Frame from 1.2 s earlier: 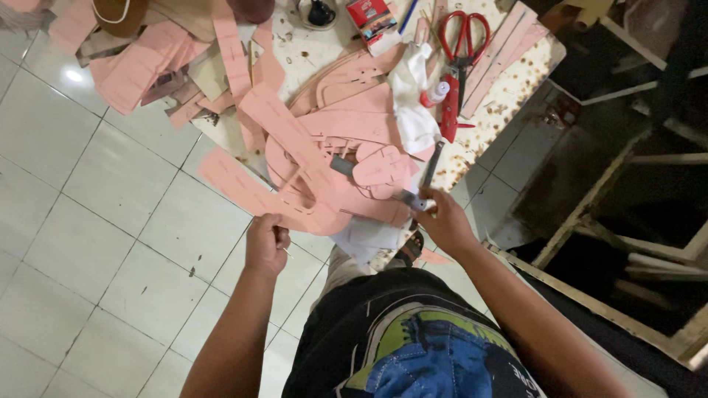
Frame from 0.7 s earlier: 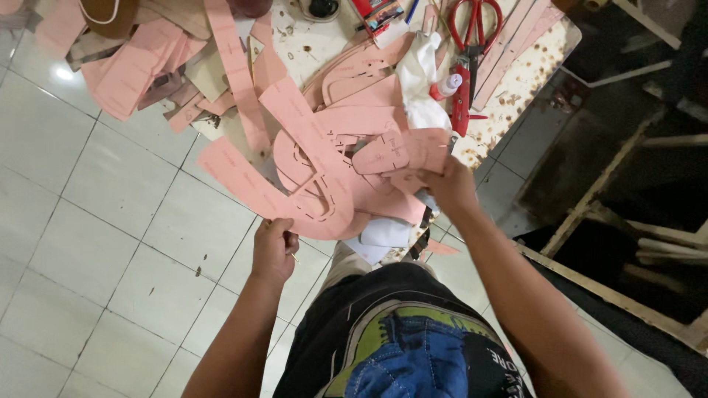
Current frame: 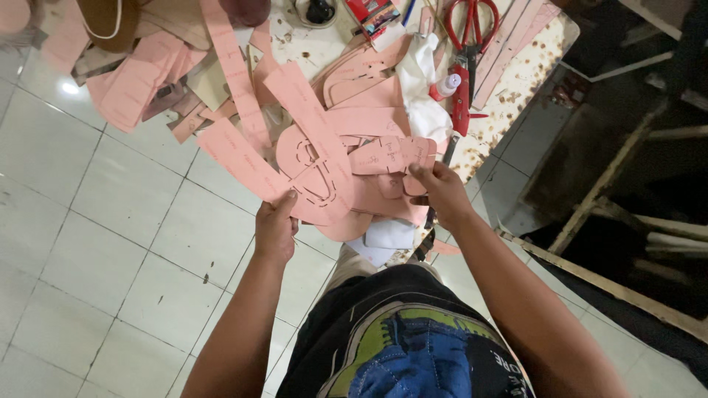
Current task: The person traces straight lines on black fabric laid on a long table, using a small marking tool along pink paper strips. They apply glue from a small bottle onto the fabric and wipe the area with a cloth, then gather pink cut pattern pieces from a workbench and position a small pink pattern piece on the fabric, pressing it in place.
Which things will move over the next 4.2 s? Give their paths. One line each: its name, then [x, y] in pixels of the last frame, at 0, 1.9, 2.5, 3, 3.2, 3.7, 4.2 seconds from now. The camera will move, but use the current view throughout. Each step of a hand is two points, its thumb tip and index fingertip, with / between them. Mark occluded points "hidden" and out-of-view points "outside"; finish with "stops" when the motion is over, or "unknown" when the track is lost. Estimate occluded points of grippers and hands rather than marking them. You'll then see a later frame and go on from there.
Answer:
U-shaped pink pattern pieces: [290, 160] [301, 152] [293, 158] [293, 148] [295, 149] [293, 156] [339, 140]
small rounded pink pattern pieces: [395, 158] [503, 67] stops
small pink pattern pieces with steel ruler: [394, 186] [394, 186] [417, 151] [514, 100] [501, 93] [494, 89] [494, 89]
thin gold marking pen: [294, 228] [296, 219] [271, 208] [268, 198] [265, 191] [260, 210] [278, 242]
left hand: [293, 192]/[294, 195] [295, 188]/[294, 191] [293, 197]/[290, 201] [289, 188]/[284, 185] [290, 181]/[280, 177] [291, 206]/[285, 198] [265, 213]/[290, 217]
right hand: [413, 164]/[410, 167] [427, 159]/[437, 144] [414, 155]/[417, 147] [514, 101]/[526, 95] [504, 101]/[524, 96] [348, 186]/[353, 168] [396, 171]/[393, 157]

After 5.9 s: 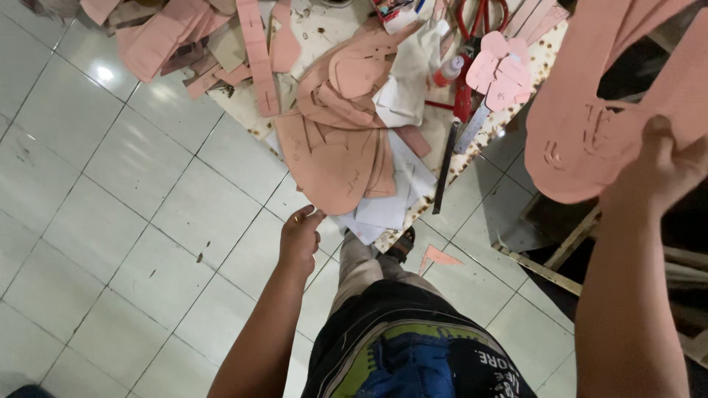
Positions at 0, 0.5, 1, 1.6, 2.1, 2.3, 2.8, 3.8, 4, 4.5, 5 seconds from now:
U-shaped pink pattern pieces: [614, 88] [548, 56] [538, 59] stops
white cloth: [407, 77] [407, 77] [407, 77] [421, 112] [421, 135] [420, 137] [420, 121] [424, 131] [423, 130] [420, 137] [421, 140]
bunch of curved pink pattern pieces: [352, 77] [352, 77] [358, 73] [358, 66] [339, 79] [344, 76] [347, 74] [301, 35] stops
large rounded pink pattern piece: [330, 164] [330, 164] [330, 164] [330, 164] [330, 164] [330, 164] [330, 164] [330, 164] [330, 164] [325, 154] [320, 110]
thin gold marking pen: [299, 218] hidden hidden hidden hidden hidden [310, 159] hidden hidden hidden [305, 175]
left hand: [319, 214]/[315, 209] [316, 203]/[304, 198] [358, 84]/[324, 59] [334, 78]/[323, 87] [290, 112]/[288, 116] [306, 112]/[304, 116] [315, 115]/[309, 114] [284, 135]/[252, 130] [309, 174]/[282, 177] [300, 164]/[307, 160] [281, 108]/[294, 119]
right hand: [656, 122]/[683, 111] [568, 70]/[584, 60] [464, 133]/[466, 121] [431, 182]/[426, 176] [425, 200]/[425, 209] [420, 199]/[422, 207] [401, 161]/[413, 128] [409, 168]/[418, 131] [408, 168]/[418, 130] [409, 168]/[420, 131] [408, 163]/[418, 124]

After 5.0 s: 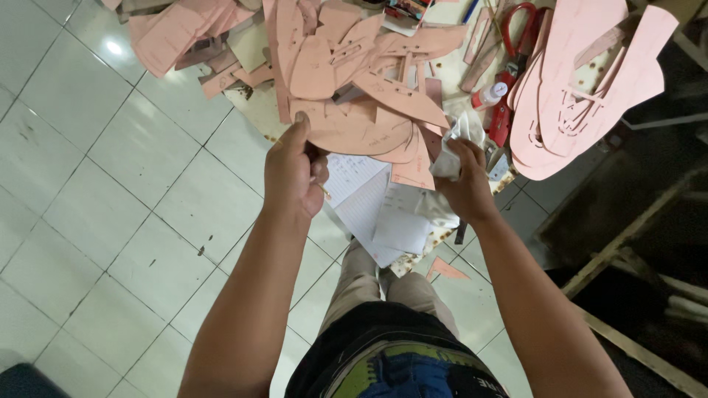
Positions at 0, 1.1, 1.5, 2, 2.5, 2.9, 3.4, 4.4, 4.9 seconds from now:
white cloth: [454, 160] [466, 156] [468, 173] stops
large rounded pink pattern piece: [352, 127] [367, 162] stops
long narrow pink paper strip: hidden [288, 20] [298, 20] [319, 29] [324, 32] [329, 38] stops
small hourglass-shaped pink pattern piece: hidden hidden [271, 84] [276, 84] [311, 125] [340, 158] [385, 169] [380, 169] [393, 180]
thin gold marking pen: [325, 192] hidden hidden hidden [290, 133] hidden hidden hidden hidden
beige and pink paper scraps: [243, 57] [243, 57] [243, 57] [243, 57] [243, 57] [243, 57] [257, 53] [247, 64] [268, 63]
left hand: [305, 118]/[318, 130] [292, 105]/[276, 89] [341, 113]/[341, 94] [280, 96]/[270, 75] [293, 130]/[293, 130] [314, 175]/[318, 174] [277, 102]/[274, 67] [280, 105]/[283, 84] [277, 106]/[285, 83]
right hand: [433, 181]/[447, 140] [446, 190]/[462, 153] [349, 155]/[360, 116] [371, 120]/[377, 110] [368, 128]/[380, 108] [329, 156]/[334, 157] [372, 168]/[368, 173] [369, 166]/[367, 174] [388, 173]/[386, 170]

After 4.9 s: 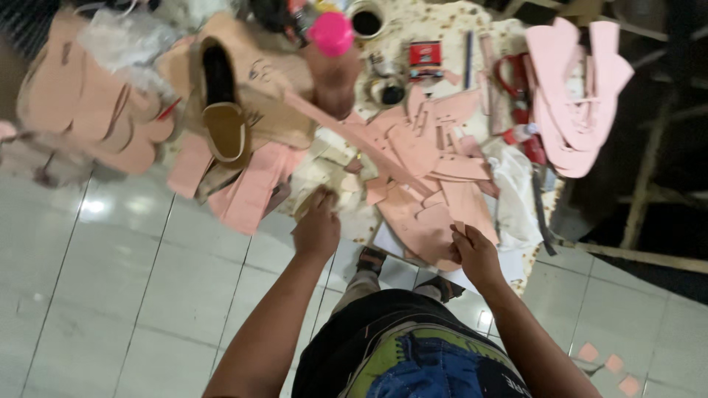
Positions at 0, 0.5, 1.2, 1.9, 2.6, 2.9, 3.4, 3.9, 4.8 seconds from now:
small hourglass-shaped pink pattern piece: [459, 230] [524, 269] [548, 316] outside outside outside outside outside outside
beige and pink paper scraps: [323, 186] [336, 198] [336, 198] [336, 198] [336, 198] [336, 198] hidden hidden hidden
left hand: [335, 212]/[333, 191] [389, 231]/[380, 223] [405, 228]/[397, 223] [461, 327]/[452, 313] outside outside outside outside outside
right hand: [453, 227]/[447, 223] [506, 267]/[522, 250] [549, 302]/[547, 290] outside outside outside outside outside outside

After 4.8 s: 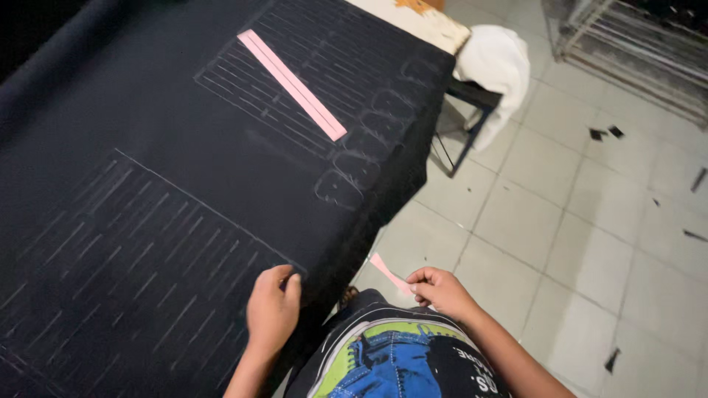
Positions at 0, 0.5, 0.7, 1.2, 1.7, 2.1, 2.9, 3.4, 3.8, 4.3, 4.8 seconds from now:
small hourglass-shaped pink pattern piece: [391, 274] [307, 180] [282, 174] [282, 174] [282, 174] [282, 174] [282, 174] [282, 174] [271, 162] [280, 194] [264, 235]
thin gold marking pen: hidden hidden hidden [328, 171] [324, 156] [335, 124] hidden hidden [289, 168] [303, 181] [282, 224]
black fabric with traced lines: [188, 177] [188, 177] [188, 177] [188, 177] [207, 194] [206, 198] [222, 221] [217, 215] [220, 217] [225, 226] [225, 226]
wide pink paper strip with centre line: [292, 85] [292, 85] [292, 85] [292, 85] [292, 85] [292, 85] [278, 97] [268, 83] [258, 79] stops
left hand: [294, 276]/[289, 269] [278, 247]/[287, 244] [278, 250]/[283, 240] [320, 212]/[300, 205] [282, 258]/[253, 251] [267, 251]/[235, 244] [248, 240]/[216, 238] [241, 240]/[212, 235] [244, 239]/[213, 238] [266, 246]/[227, 238] [271, 254]/[243, 241]
right hand: [409, 286]/[405, 282] [334, 184]/[328, 182] [330, 188]/[319, 185] [343, 170]/[330, 173] [329, 161]/[320, 148] [331, 126]/[322, 107] [301, 114]/[299, 96] [305, 110]/[309, 100] [284, 178]/[281, 161] [296, 194]/[296, 194] [281, 239]/[281, 237]

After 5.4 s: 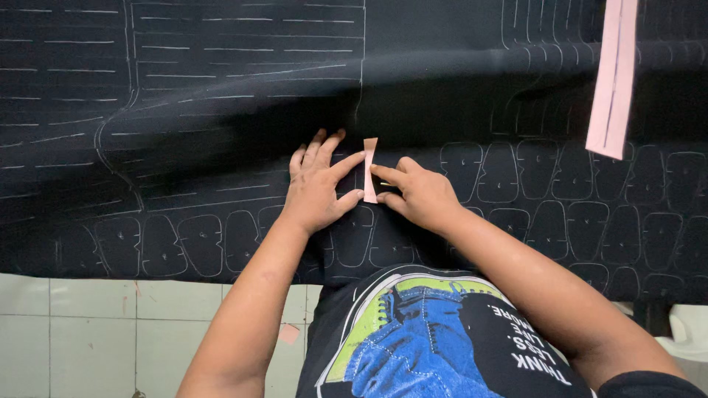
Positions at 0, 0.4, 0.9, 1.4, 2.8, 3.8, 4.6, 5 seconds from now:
left hand: [359, 194]/[362, 154] [358, 196]/[359, 154] [361, 198]/[360, 154] [361, 195]/[362, 157] [364, 197]/[365, 160] [367, 197]/[371, 172] [396, 202]/[378, 171] [398, 200]/[376, 165]
right hand: [378, 199]/[372, 167] [374, 204]/[371, 167] [377, 206]/[372, 168] [381, 204]/[371, 169] [392, 202]/[374, 179] [391, 206]/[378, 181] [370, 161]/[375, 162] [370, 158]/[373, 155]

